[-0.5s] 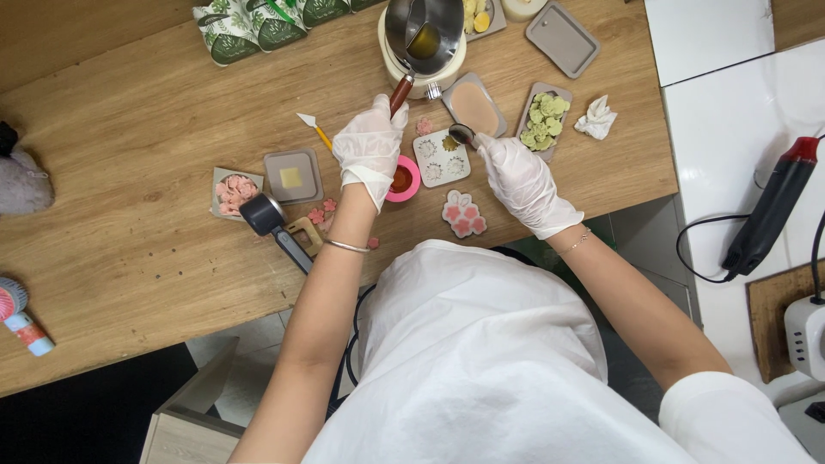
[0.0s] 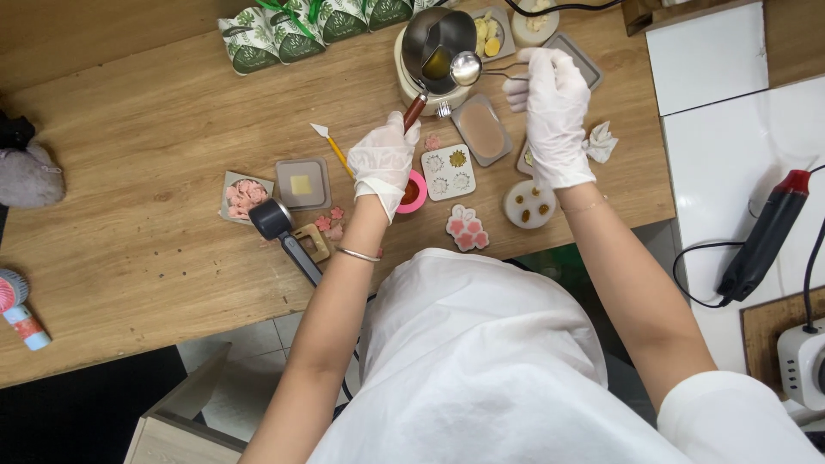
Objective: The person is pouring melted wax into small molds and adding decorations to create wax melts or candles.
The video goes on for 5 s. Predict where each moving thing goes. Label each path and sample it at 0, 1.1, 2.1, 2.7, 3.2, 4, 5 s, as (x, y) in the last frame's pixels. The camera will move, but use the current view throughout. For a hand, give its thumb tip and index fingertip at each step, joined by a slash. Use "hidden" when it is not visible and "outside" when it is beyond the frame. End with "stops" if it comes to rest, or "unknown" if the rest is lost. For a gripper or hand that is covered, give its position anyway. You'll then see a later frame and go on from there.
metal spoon with wire handle: (487, 70) (467, 63) (486, 154) (485, 154) (492, 86) (462, 57) (467, 72)
right hand: (537, 55)/(521, 57) (515, 40)/(498, 49) (513, 141)/(503, 145) (509, 144)/(501, 144) (554, 63)/(532, 73) (493, 28)/(483, 43) (516, 46)/(499, 57)

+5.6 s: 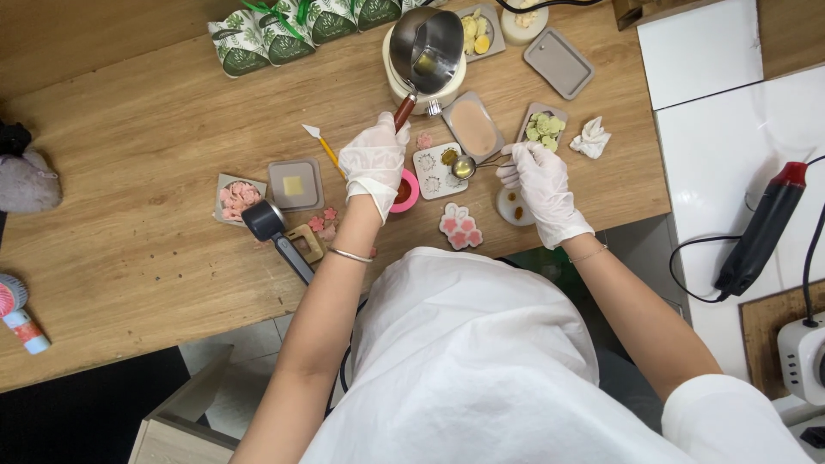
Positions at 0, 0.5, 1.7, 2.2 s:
metal spoon with wire handle: (483, 164) (471, 169) (451, 57) (452, 57)
right hand: (518, 147)/(504, 154) (484, 183)/(481, 169) (476, 32)/(472, 44) (469, 40)/(469, 41)

